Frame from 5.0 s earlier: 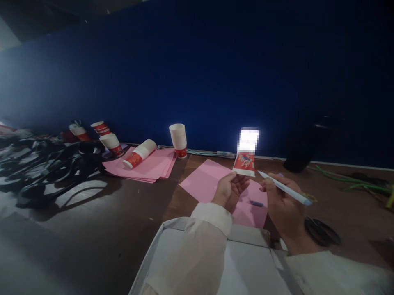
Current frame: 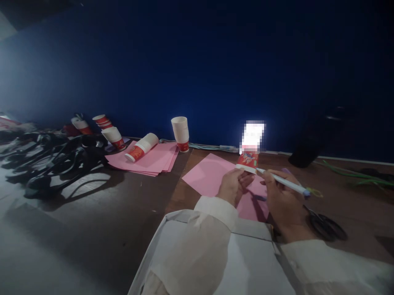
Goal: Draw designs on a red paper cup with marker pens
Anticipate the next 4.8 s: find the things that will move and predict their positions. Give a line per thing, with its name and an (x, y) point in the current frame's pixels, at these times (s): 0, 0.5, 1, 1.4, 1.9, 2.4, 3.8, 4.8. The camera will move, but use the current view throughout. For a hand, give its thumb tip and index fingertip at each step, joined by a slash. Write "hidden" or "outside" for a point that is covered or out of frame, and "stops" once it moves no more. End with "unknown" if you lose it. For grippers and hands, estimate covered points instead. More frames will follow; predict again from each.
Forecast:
red paper cup: (248, 161) (229, 153) (247, 155) (260, 145) (283, 140) (288, 154) (262, 155) (258, 156)
white marker with blue end: (284, 181) (289, 181) (275, 181) (274, 184) (266, 184) (263, 185) (266, 184) (285, 179)
left hand: (243, 168)/(248, 168) (229, 162)/(230, 161) (244, 165)/(246, 165) (249, 165)/(248, 166) (251, 167)/(248, 166) (251, 169)/(247, 171) (250, 168)/(246, 170) (245, 170)/(244, 169)
right hand: (267, 171)/(267, 172) (272, 172)/(275, 171) (261, 174)/(260, 170) (259, 177)/(258, 171) (254, 179)/(250, 172) (256, 178)/(253, 168) (255, 178)/(254, 174) (272, 171)/(266, 179)

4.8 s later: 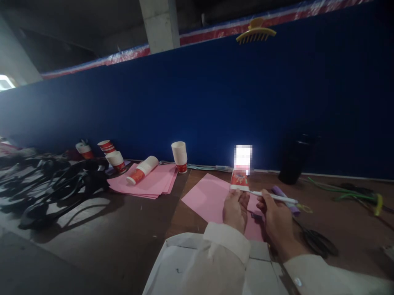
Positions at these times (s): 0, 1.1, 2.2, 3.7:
red paper cup: (239, 179) (239, 181) (228, 182) (228, 182)
white marker with blue end: (273, 197) (273, 196) (285, 197) (279, 195)
purple marker cap: (257, 216) (257, 216) (257, 216) (244, 194)
left hand: (239, 189)/(238, 188) (242, 189)/(241, 189) (239, 192)/(237, 197) (249, 196)/(250, 194)
right hand: (262, 189)/(258, 197) (260, 189)/(257, 196) (272, 188)/(268, 198) (266, 188)/(264, 199)

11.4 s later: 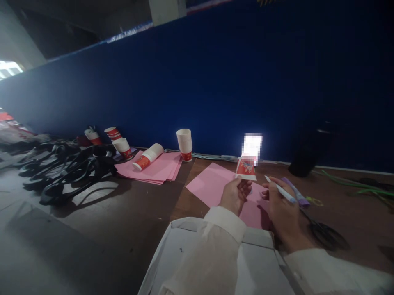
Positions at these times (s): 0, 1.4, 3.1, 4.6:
red paper cup: (246, 168) (252, 171) (258, 171) (250, 171)
white marker with blue end: (280, 189) (273, 189) (271, 189) (270, 190)
left hand: (239, 176)/(244, 176) (252, 180)/(256, 184) (255, 184)/(256, 186) (248, 179)/(254, 184)
right hand: (269, 181)/(268, 178) (261, 184)/(257, 184) (259, 185)/(255, 180) (260, 186)/(255, 181)

